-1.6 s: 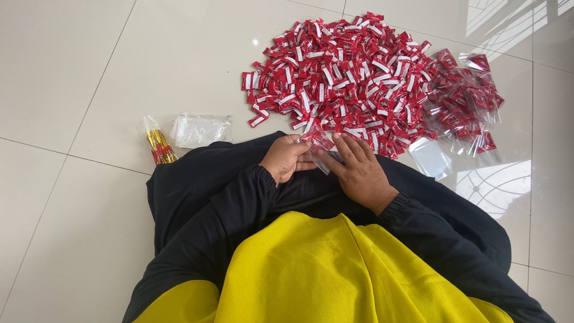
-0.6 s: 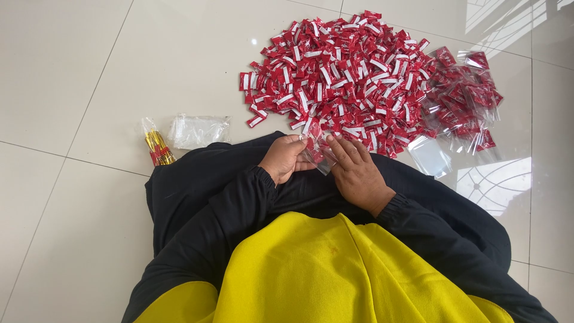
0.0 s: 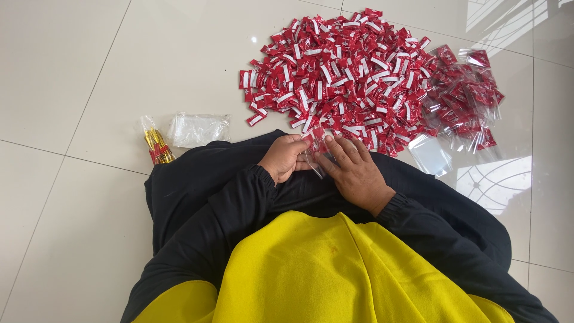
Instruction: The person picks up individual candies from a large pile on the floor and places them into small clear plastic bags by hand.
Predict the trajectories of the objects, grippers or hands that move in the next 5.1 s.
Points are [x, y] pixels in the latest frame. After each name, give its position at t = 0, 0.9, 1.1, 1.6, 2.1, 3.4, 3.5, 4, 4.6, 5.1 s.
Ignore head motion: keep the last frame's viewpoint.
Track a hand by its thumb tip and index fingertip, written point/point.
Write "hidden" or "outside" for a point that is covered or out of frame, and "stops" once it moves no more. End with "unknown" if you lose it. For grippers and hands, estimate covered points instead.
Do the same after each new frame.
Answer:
red and white wrapped candy: hidden hidden hidden [369, 148] [380, 143] [320, 161] [322, 158] [315, 159] [313, 155] [312, 154]
left hand: [310, 141]/[315, 140] [307, 146]/[312, 144] [302, 144]/[305, 142] [303, 144]/[306, 142] [301, 141]/[304, 137] [301, 139]/[302, 136] [300, 138]/[302, 136] [306, 139]/[309, 136] stops
right hand: [336, 166]/[315, 153] [344, 167]/[321, 152] [361, 163]/[344, 156] [375, 155]/[362, 151] [381, 145]/[381, 135] [331, 160]/[333, 156] [336, 160]/[334, 154] [341, 171]/[324, 157] [343, 177]/[325, 153] [343, 178]/[324, 155]

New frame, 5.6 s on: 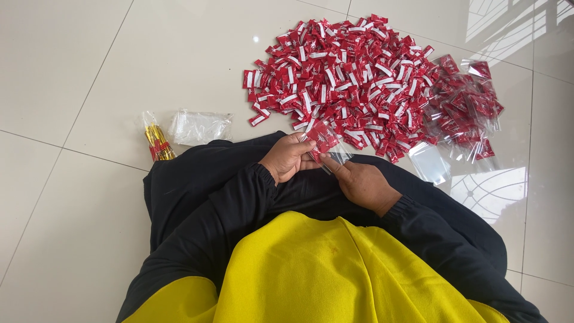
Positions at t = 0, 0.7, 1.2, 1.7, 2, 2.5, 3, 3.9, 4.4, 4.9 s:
clear plastic bag with red candies: [326, 144] [326, 148] [322, 148] [331, 156] [335, 150] [328, 157] [324, 154] [329, 156] [334, 155] [326, 157]
left hand: [316, 142]/[320, 136] [315, 149]/[317, 130] [312, 147]/[314, 131] [317, 144]/[323, 138] [324, 151]/[323, 146] [326, 158]/[324, 147] [321, 154]/[319, 143] [325, 152]/[324, 148] [322, 148]/[325, 149] [314, 137]/[323, 136]
right hand: [342, 175]/[323, 153] [345, 174]/[318, 154] [347, 174]/[331, 148] [349, 161]/[346, 155] [355, 156]/[348, 151] [345, 159]/[344, 153] [350, 161]/[346, 156] [350, 161]/[345, 159] [352, 157]/[357, 149] [337, 175]/[328, 166]

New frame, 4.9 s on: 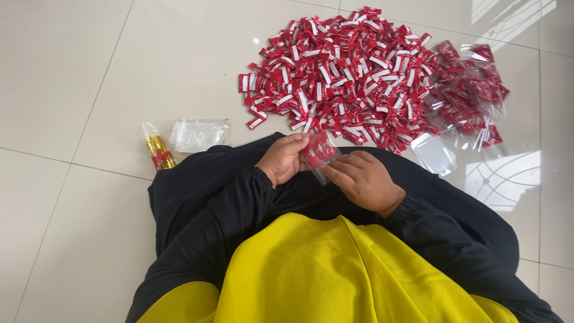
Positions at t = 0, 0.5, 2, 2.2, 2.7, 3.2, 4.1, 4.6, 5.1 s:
small clear plastic bag: hidden hidden [423, 153] [423, 154] [438, 137] [320, 161] [313, 142] [329, 150] [328, 150]
left hand: [309, 137]/[318, 135] [312, 142]/[315, 136] [296, 133]/[303, 137] [299, 133]/[306, 137] [312, 140]/[319, 143] [312, 141]/[318, 136] [318, 131]/[321, 134] [330, 135]/[333, 140] [323, 130]/[329, 135]
right hand: [332, 174]/[322, 165] [344, 155]/[343, 148] [427, 164]/[434, 162] [434, 163]/[436, 162] [444, 145]/[443, 142] [338, 158]/[345, 144] [366, 187]/[356, 178] [369, 193]/[355, 182] [362, 182]/[352, 173]

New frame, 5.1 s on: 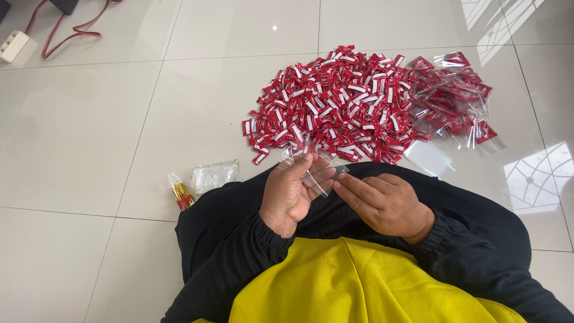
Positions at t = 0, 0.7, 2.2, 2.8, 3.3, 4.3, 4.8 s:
small clear plastic bag: [316, 170] [316, 170] [324, 180] [296, 170] [282, 166] [283, 158] [295, 161]
red and white wrapped candy: hidden hidden hidden hidden hidden [354, 139] [317, 169]
left hand: [308, 153]/[315, 157] [310, 153]/[317, 161] [292, 158]/[319, 161] [267, 150]/[287, 154] [250, 149]/[271, 151] [248, 146]/[271, 145] [259, 148]/[283, 148]
right hand: [348, 192]/[336, 185] [345, 194]/[332, 186] [338, 191]/[308, 173] [327, 189]/[303, 174] [346, 160]/[340, 154] [359, 139]/[357, 132] [327, 171]/[328, 164]

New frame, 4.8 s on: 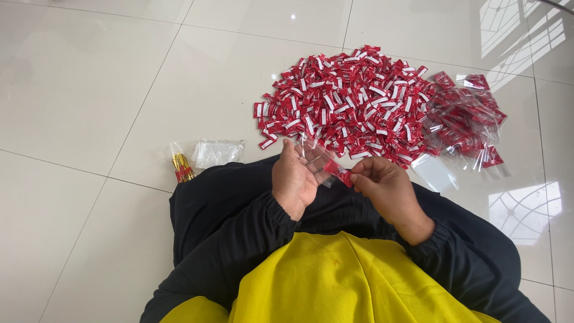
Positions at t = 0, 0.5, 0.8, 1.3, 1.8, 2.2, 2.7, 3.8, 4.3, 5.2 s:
small clear plastic bag: [317, 161] [320, 171] [327, 171] [334, 177] [313, 170] [310, 172] [315, 162] [326, 162] [340, 169] [348, 173]
red and white wrapped candy: [340, 174] [327, 170] [327, 165] [327, 160] [311, 161] [307, 162] [311, 150] [323, 150] [334, 154] [337, 156]
red and white wrapped candy: hidden hidden hidden hidden hidden [345, 149] [360, 178] [356, 177] [351, 179] [347, 174]
left hand: [283, 142]/[309, 147] [289, 148]/[314, 152] [295, 149]/[318, 150] [312, 155]/[328, 157] [290, 153]/[306, 157] [287, 154]/[303, 157] [288, 145]/[307, 144] [297, 147]/[317, 144] [315, 150]/[335, 149] [339, 167]/[345, 152]
right hand: [350, 179]/[352, 172] [352, 190]/[335, 177] [348, 195]/[335, 180] [344, 199]/[335, 170] [366, 169]/[361, 164] [348, 160]/[339, 158] [373, 189]/[371, 178] [370, 188]/[363, 182] [365, 195]/[359, 191] [370, 202]/[350, 176]

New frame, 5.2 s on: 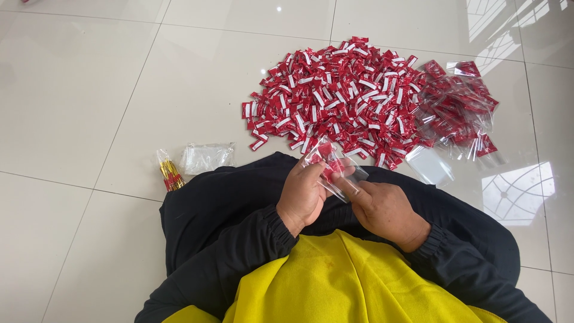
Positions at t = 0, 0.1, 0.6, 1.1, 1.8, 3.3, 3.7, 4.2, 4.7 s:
small clear plastic bag: [334, 169] [335, 170] [332, 170] [337, 177] [336, 175] [303, 157] [305, 156] stops
red and white wrapped candy: [322, 152] [323, 153] [322, 156] [325, 161] [324, 161] [295, 144] stops
red and white wrapped candy: [333, 170] [335, 171] [334, 173] [334, 174] [335, 172] [300, 155] [303, 154] stops
red and white wrapped candy: hidden hidden hidden hidden hidden [359, 159] [359, 175] stops
left hand: [324, 163]/[330, 147] [324, 164]/[330, 147] [324, 165]/[329, 151] [330, 167]/[335, 154] [318, 164]/[321, 162] [285, 149]/[292, 139] [288, 149]/[296, 140] [291, 147]/[298, 139] [289, 144]/[298, 134]
right hand: [357, 196]/[335, 171] [358, 195]/[339, 168] [363, 197]/[336, 177] [363, 197]/[342, 172] [357, 202]/[331, 182] [361, 170]/[363, 151] [359, 176]/[356, 162] [358, 177]/[355, 154] [364, 175]/[355, 155]

